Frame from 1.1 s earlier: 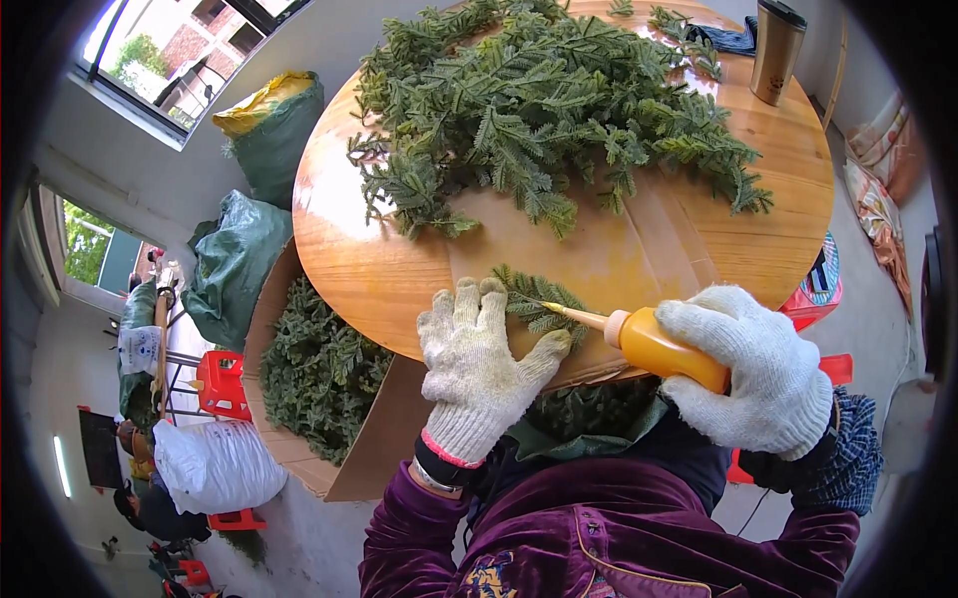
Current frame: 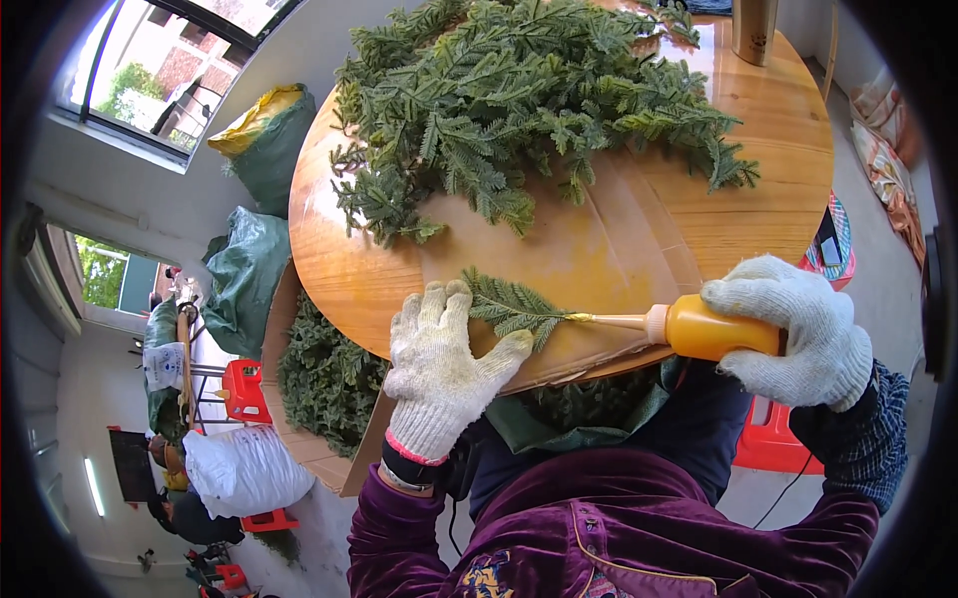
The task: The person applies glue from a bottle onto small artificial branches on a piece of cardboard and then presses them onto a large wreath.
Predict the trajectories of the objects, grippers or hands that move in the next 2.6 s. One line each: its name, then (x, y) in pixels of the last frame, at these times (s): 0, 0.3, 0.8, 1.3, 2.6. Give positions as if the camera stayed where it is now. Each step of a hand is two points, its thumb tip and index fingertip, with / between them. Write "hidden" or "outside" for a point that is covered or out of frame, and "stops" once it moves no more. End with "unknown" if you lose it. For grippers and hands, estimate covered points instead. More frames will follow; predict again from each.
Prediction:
orange glue bottle with long nozzle: (709, 329) (756, 304) (690, 224) (709, 221) (701, 223)
small green artificial fir sprig: (513, 308) (519, 311) (542, 399) hidden hidden
left hand: (515, 342)/(456, 291) (516, 333)/(461, 270) (521, 415)/(513, 364) (565, 434)/(558, 389) (409, 332)/(425, 286)
right hand: (732, 374)/(716, 298) (776, 345)/(767, 254) (722, 244)/(701, 187) (740, 239)/(713, 184) (733, 240)/(710, 185)

